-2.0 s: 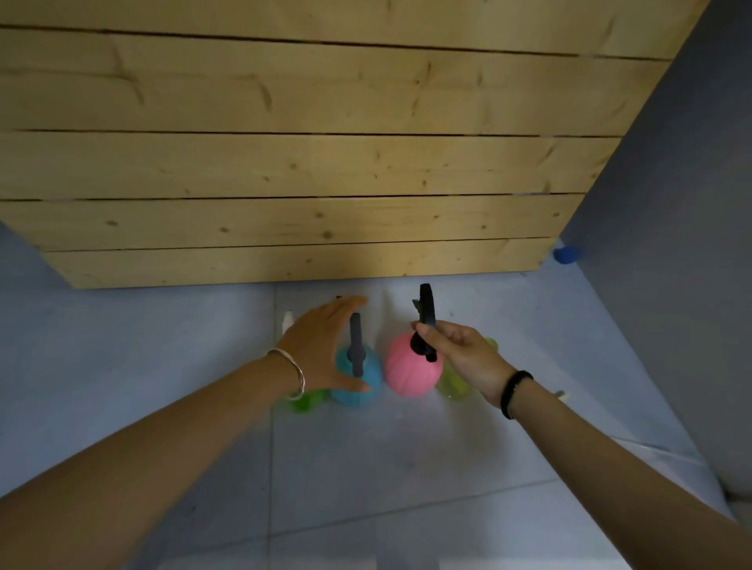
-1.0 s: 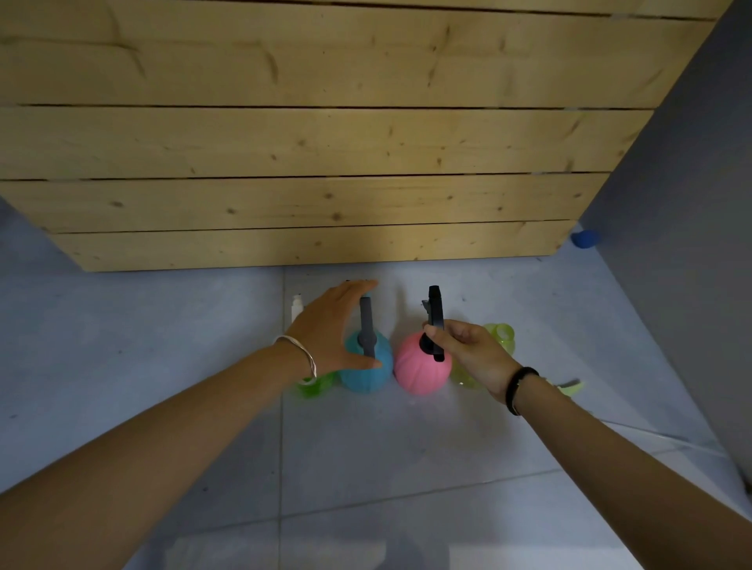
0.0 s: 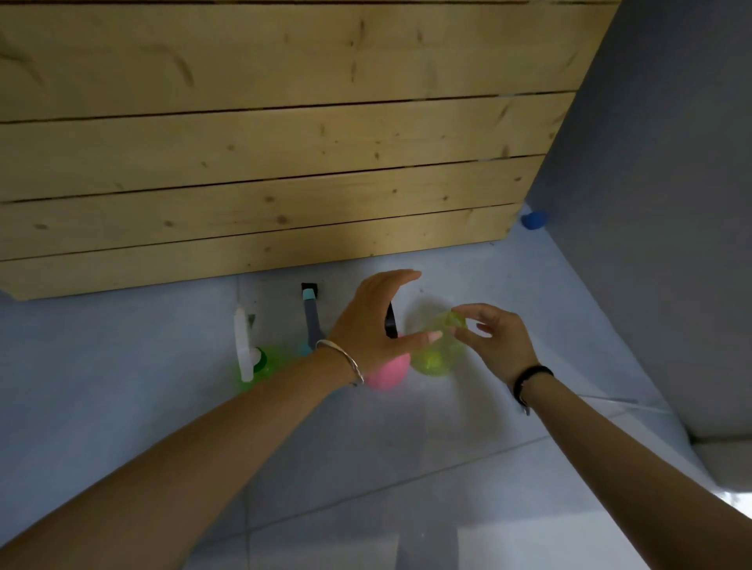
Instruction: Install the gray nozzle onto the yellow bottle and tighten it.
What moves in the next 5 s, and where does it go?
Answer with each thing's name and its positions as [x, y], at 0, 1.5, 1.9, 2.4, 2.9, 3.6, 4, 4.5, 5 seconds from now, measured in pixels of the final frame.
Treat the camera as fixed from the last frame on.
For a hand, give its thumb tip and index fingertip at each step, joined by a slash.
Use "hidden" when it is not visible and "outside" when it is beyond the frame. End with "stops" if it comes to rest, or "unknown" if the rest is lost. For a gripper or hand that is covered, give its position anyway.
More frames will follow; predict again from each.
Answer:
translucent yellow bottle: [435, 348] [466, 397] [465, 391] [498, 290] [462, 380] [473, 353] hidden hidden hidden
gray spray nozzle with light green trigger: hidden [518, 386] [541, 312] outside hidden hidden hidden hidden hidden
left hand: [435, 333]/[420, 273] [496, 413]/[474, 367] [495, 411]/[475, 360] [610, 326]/[524, 208] unknown
right hand: [450, 328]/[449, 314] [520, 404]/[522, 398] [546, 339]/[534, 338] outside unknown

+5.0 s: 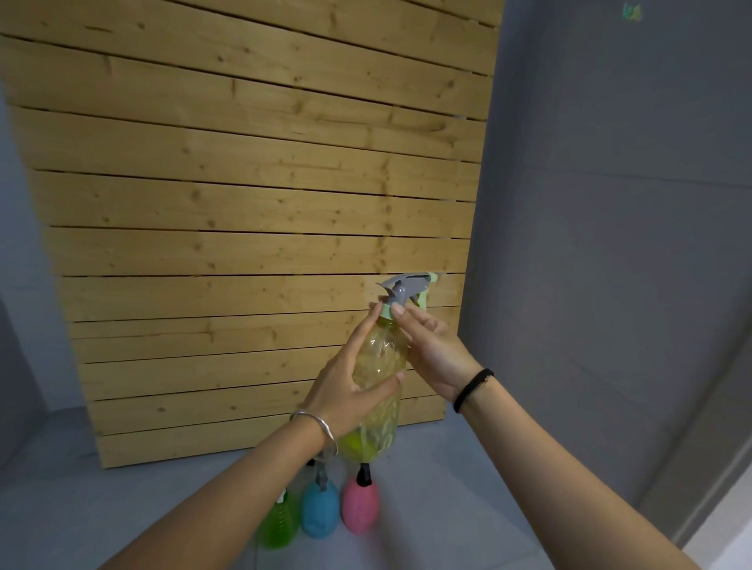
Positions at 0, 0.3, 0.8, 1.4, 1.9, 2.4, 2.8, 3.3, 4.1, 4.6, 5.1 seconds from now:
translucent yellow bottle: [374, 388] [371, 386] [372, 384] [367, 385] [376, 375] [392, 376] [389, 370] [390, 372] [398, 382] [376, 376] [403, 398]
gray spray nozzle with light green trigger: [405, 289] [398, 287] [407, 279] [399, 275] [409, 270] [425, 265] [429, 264] [430, 267] [406, 275] [398, 288] [412, 346]
left hand: [409, 372]/[382, 302] [403, 369]/[377, 300] [407, 367]/[380, 294] [402, 364]/[377, 295] [409, 366]/[385, 337] [398, 351]/[410, 367] [402, 351]/[405, 353] [403, 357]/[410, 364] [407, 363]/[424, 372] [402, 371]/[391, 350] [400, 437]/[378, 385]
right hand: [390, 306]/[372, 304] [389, 307]/[367, 305] [381, 306]/[383, 299] [388, 298]/[374, 300] [397, 293]/[386, 288] [415, 283]/[391, 282] [416, 281]/[392, 278] [417, 285]/[391, 283] [404, 287]/[378, 288] [393, 302]/[378, 299] [409, 347]/[396, 359]

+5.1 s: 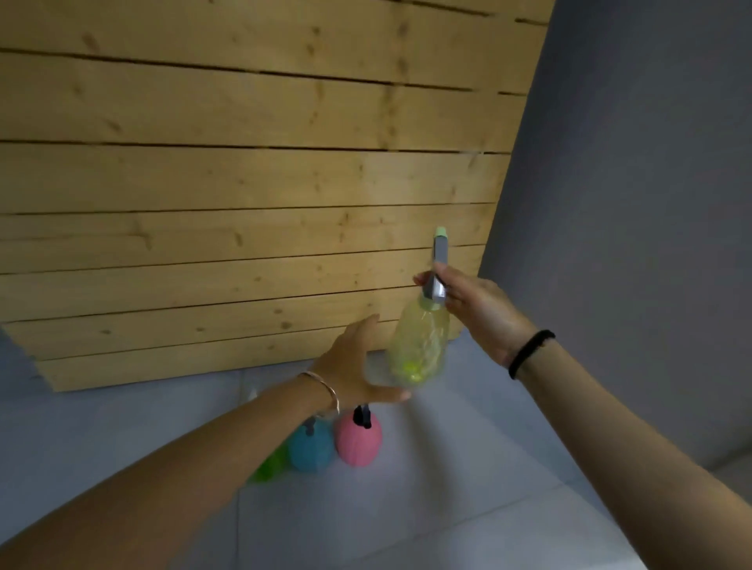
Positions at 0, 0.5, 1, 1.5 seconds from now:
translucent yellow bottle: [419, 341] [408, 410] [398, 418] [399, 421]
gray spray nozzle with light green trigger: [438, 261] [426, 368] [413, 379] [412, 383]
left hand: [413, 393]/[382, 314] [379, 431]/[363, 359] [374, 425]/[359, 362] [374, 424]/[359, 362]
right hand: [433, 263]/[410, 280] [424, 370]/[411, 375] [412, 379]/[401, 383] [412, 384]/[400, 396]

